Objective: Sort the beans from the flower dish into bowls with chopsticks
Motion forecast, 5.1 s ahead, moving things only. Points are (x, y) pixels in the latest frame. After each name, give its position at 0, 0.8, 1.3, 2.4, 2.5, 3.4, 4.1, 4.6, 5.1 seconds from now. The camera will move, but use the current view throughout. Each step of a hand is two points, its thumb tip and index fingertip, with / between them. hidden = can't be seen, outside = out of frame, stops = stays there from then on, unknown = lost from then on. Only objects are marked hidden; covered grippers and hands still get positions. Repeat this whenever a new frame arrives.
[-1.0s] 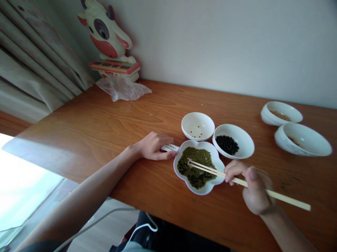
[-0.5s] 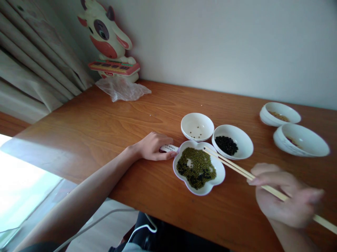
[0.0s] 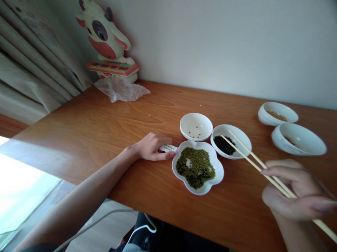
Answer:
pair of wooden chopsticks: (269, 175) (233, 183) (237, 186) (233, 184) stops
right hand: (318, 211)/(260, 175) (248, 172)/(221, 184) (256, 178)/(225, 188) (252, 175)/(223, 187) (249, 174)/(223, 188) (254, 174)/(225, 188) (255, 174)/(224, 187) (264, 178)/(224, 187) (256, 174)/(222, 185)

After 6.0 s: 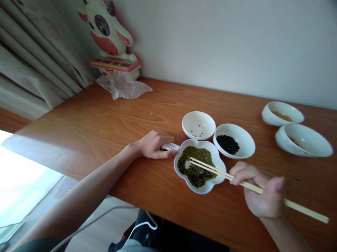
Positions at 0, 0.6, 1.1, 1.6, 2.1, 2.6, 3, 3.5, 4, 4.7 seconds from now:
pair of wooden chopsticks: (246, 185) (278, 167) (269, 179) (268, 166) (271, 164) (262, 169) (262, 176) (251, 167) (251, 186) (244, 176)
left hand: (175, 153)/(171, 150) (175, 153)/(171, 150) (175, 153)/(175, 145) (174, 152)/(173, 144) (171, 152)/(168, 149) (174, 142)/(165, 151) (184, 137)/(176, 146) (183, 146)/(171, 149) (174, 152)/(169, 154) (173, 156)/(164, 157)
right hand: (284, 181)/(235, 186) outside/(280, 167) (305, 187)/(254, 175) (290, 167)/(254, 160) (289, 162)/(264, 154) (274, 166)/(255, 160) (282, 181)/(253, 172) (268, 164)/(239, 167) (260, 186)/(237, 185) (251, 171)/(230, 174)

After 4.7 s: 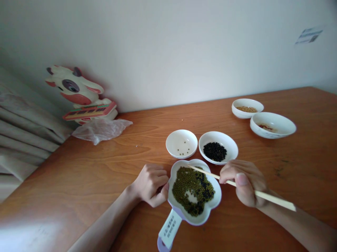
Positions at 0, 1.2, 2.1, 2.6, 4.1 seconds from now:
left hand: (168, 185)/(160, 191) (174, 179)/(162, 187) stops
right hand: (237, 177)/(224, 186) (262, 179)/(226, 192) (235, 180)/(219, 191) (224, 179)/(220, 191) (234, 179)/(221, 191)

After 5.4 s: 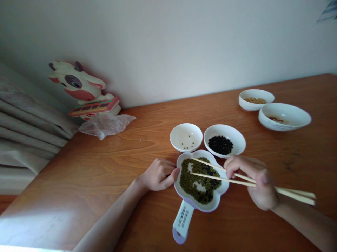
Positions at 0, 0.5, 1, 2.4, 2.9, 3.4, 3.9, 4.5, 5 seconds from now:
pair of wooden chopsticks: (245, 181) (232, 181) (232, 181) (231, 178) (243, 175) (236, 182) (235, 184) (237, 185) (247, 186)
right hand: (262, 176)/(232, 182) (225, 174)/(220, 182) (226, 175)/(220, 184) (220, 174)/(219, 180) (238, 167)/(230, 179) (224, 176)/(226, 184) (242, 188)/(223, 186) (237, 186)/(229, 189) (252, 185)/(235, 189)

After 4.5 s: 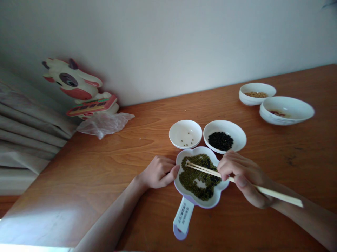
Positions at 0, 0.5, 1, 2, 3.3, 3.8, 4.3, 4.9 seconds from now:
pair of wooden chopsticks: (237, 181) (248, 182) (245, 181) (241, 179) (240, 180) (242, 180) stops
right hand: (238, 182)/(229, 185) (253, 181)/(236, 185) unknown

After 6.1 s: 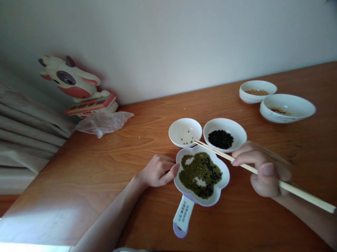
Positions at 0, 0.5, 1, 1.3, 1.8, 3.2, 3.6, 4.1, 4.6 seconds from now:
pair of wooden chopsticks: (253, 170) (255, 175) (252, 169) (250, 174) (252, 179) (243, 155) (246, 158) (243, 158) (240, 161)
right hand: (258, 167)/(237, 167) (268, 179)/(238, 174) (264, 160)/(236, 174) (256, 167)/(233, 176) (257, 177)/(236, 183) (279, 144)/(234, 162) (272, 142)/(239, 166) (259, 143)/(235, 167) (251, 148)/(233, 169)

